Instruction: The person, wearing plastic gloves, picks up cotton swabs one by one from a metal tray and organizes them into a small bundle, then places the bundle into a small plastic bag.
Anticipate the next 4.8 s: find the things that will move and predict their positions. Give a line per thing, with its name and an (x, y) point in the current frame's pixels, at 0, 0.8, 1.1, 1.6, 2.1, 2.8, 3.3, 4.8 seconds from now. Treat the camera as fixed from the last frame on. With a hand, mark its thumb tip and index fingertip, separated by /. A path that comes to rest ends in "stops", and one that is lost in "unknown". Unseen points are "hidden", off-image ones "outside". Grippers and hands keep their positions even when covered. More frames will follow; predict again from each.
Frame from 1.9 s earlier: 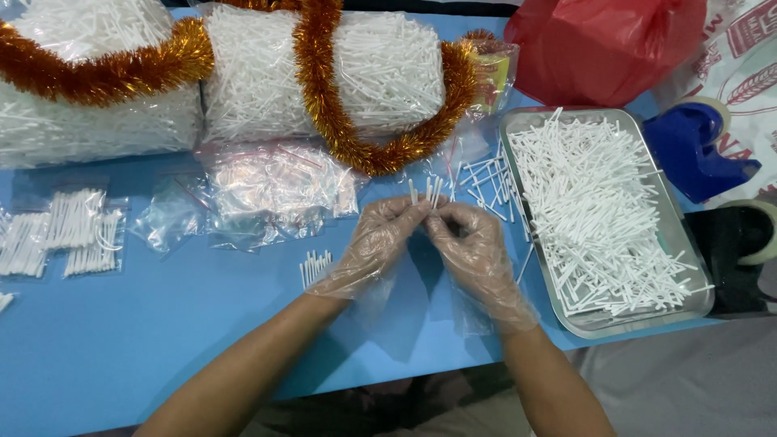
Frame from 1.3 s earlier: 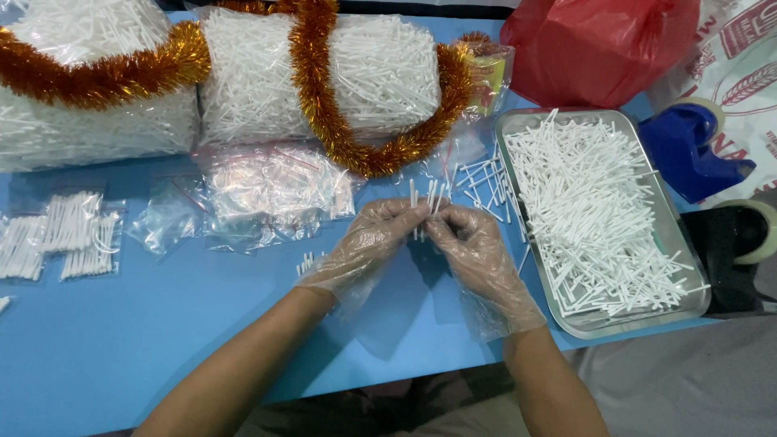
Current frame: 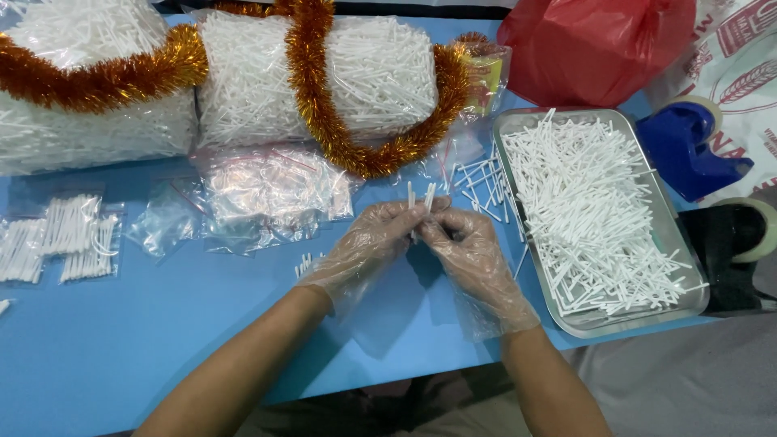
small bundle of white cotton swabs: (420, 209) (418, 209) (415, 206) (425, 217) (389, 255) (312, 293) (325, 292) (325, 292)
few loose white cotton swabs: hidden hidden hidden hidden (474, 250) (474, 250) (474, 251) (425, 265)
left hand: (435, 201)/(438, 230) (437, 193)/(448, 215) (433, 191)/(443, 216) (454, 204)/(450, 235) (367, 252)/(365, 229) (303, 315)/(288, 298) (306, 325)/(300, 301) (287, 308)/(284, 292)
right hand: (412, 217)/(418, 238) (418, 212)/(423, 243) (420, 214)/(425, 242) (406, 226)/(419, 257) (384, 265)/(398, 291) (339, 292)/(347, 299) (497, 273)/(486, 265) (436, 271)/(441, 264)

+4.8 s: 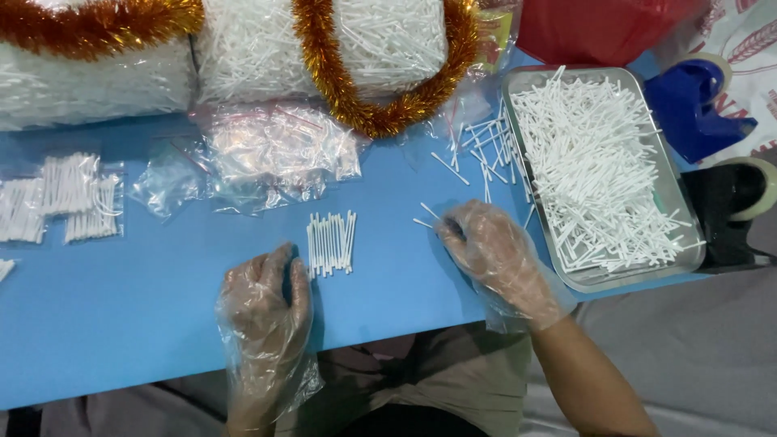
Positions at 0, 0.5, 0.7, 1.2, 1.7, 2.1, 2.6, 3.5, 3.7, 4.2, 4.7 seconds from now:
small bundle of white cotton swabs: (331, 244) (345, 246) (350, 247) (353, 251) (350, 255) (357, 250) stops
few loose white cotton swabs: (429, 220) (362, 244) hidden hidden hidden hidden hidden hidden hidden hidden hidden
single white cotton swab: (450, 169) (450, 169) (450, 169) (450, 169) (450, 169) (445, 164) (373, 231) hidden hidden hidden hidden
left hand: (296, 259)/(291, 243) (328, 265)/(320, 246) (334, 271)/(326, 253) (342, 278)/(331, 264) (365, 293)/(328, 271) (368, 285)/(330, 259) (362, 278)/(331, 257) (331, 161)/(283, 140) (322, 155)/(289, 152) (328, 144)/(303, 131) (327, 150)/(311, 129)
right hand: (440, 224)/(445, 218) (369, 241)/(372, 263) (364, 239)/(368, 251) (374, 247)/(366, 246) (373, 251)/(372, 245) (467, 173)/(471, 187) (386, 250)/(397, 257) (363, 166)/(367, 167) (356, 181)/(361, 183) (435, 131)/(459, 137) (445, 138)/(454, 144)

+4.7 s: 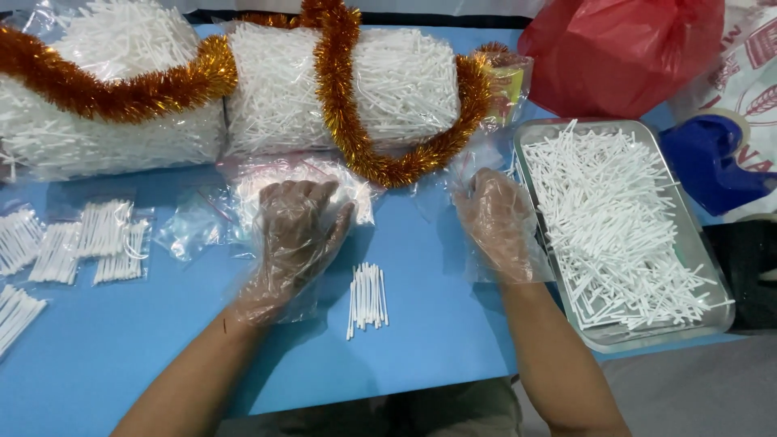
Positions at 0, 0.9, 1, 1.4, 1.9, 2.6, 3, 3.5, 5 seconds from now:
small clear zip bag: (471, 174) (364, 216) (365, 215) (367, 219) (366, 219) (373, 209) (375, 195) (377, 194) (368, 218)
left hand: (349, 203)/(335, 184) (392, 235)/(363, 174) (389, 232)/(363, 174) (399, 240)/(367, 180) (399, 242)/(374, 184) (388, 227)/(392, 202) (371, 214)/(382, 203) (374, 214)/(386, 208) (390, 241)/(364, 182)
right hand: (462, 190)/(472, 196) (387, 221)/(388, 228) (384, 221)/(386, 230) (388, 218)/(386, 230) (368, 231)/(378, 222) (380, 220)/(381, 216) (372, 224)/(367, 210) (372, 223)/(372, 208) (383, 226)/(387, 230)

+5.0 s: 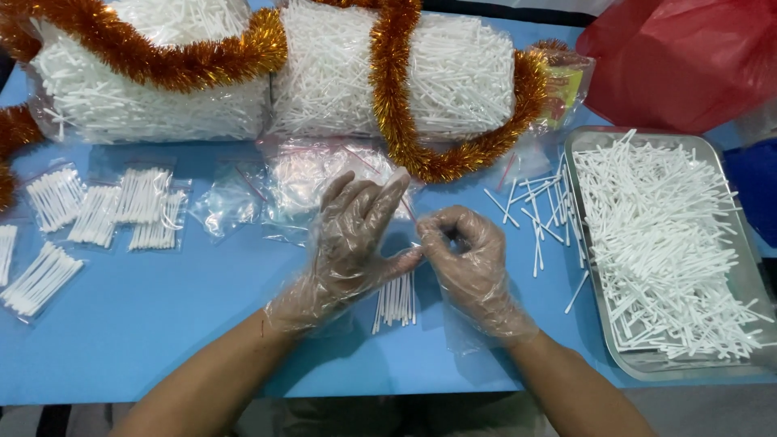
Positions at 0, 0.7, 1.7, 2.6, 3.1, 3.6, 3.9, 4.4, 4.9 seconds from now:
small clear zip bag: (407, 216) (409, 222) (419, 228) (426, 222) (423, 226) (419, 220) (426, 222) stops
left hand: (426, 242)/(408, 178) (404, 211)/(405, 211) (404, 205)/(389, 244) (406, 215)/(399, 227) (407, 218)/(395, 242) (393, 208)/(402, 219) (395, 211)/(415, 209) (414, 223)/(425, 209) (415, 231)/(427, 219)
right hand: (422, 226)/(425, 230) (423, 217)/(423, 222) (426, 221)/(424, 222) (448, 204)/(444, 186) (433, 214)/(425, 213) (441, 211)/(446, 212) (420, 219)/(422, 218) stops

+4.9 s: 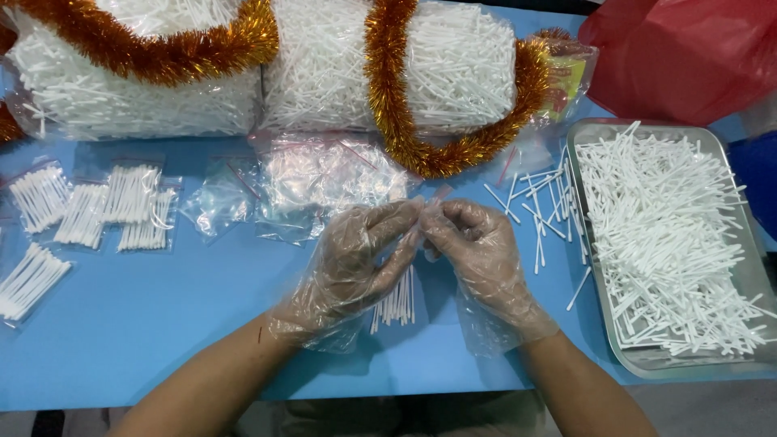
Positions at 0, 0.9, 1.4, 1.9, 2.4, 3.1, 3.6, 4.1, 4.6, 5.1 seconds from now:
small clear zip bag: (429, 215) (427, 211) (427, 212) (426, 213) (420, 210) (422, 212) (404, 234) (406, 229) (418, 226) (419, 230)
left hand: (413, 229)/(426, 217) (416, 221)/(432, 215) (420, 226)/(432, 214) (421, 219)/(432, 212) (407, 218)/(423, 214) (384, 204)/(398, 183) (437, 295)/(421, 177) (432, 260)/(415, 184) (404, 218)/(408, 202) (410, 226)/(406, 241)
right hand: (421, 217)/(424, 220) (421, 214)/(428, 219) (419, 217)/(426, 220) (421, 215)/(424, 221) (434, 201)/(427, 181) (428, 214)/(426, 214) (426, 232)/(418, 247) (421, 219)/(421, 219) (431, 219)/(436, 221) (420, 224)/(419, 231)

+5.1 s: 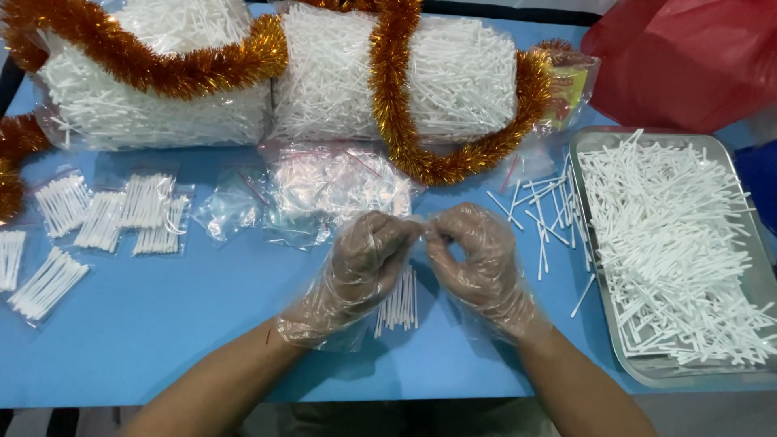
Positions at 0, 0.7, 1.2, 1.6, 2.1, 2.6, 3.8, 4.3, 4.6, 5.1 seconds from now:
small clear zip bag: (422, 237) (426, 228) (425, 226) (426, 227) (426, 224) (429, 224) (432, 217) stops
left hand: (413, 233)/(410, 247) (405, 221)/(413, 221) (403, 218)/(410, 218) (405, 221)/(413, 219) (413, 228)/(418, 224) (416, 228)/(419, 224) (426, 244)/(431, 223) (418, 233)/(436, 230) (402, 239)/(426, 232) (419, 239)/(431, 241)
right hand: (424, 231)/(423, 237) (451, 211)/(465, 206) (452, 228)/(436, 222) (431, 224)/(429, 229) (427, 221)/(431, 232) (428, 218)/(434, 232) (432, 217)/(437, 235) (423, 220)/(427, 239) stops

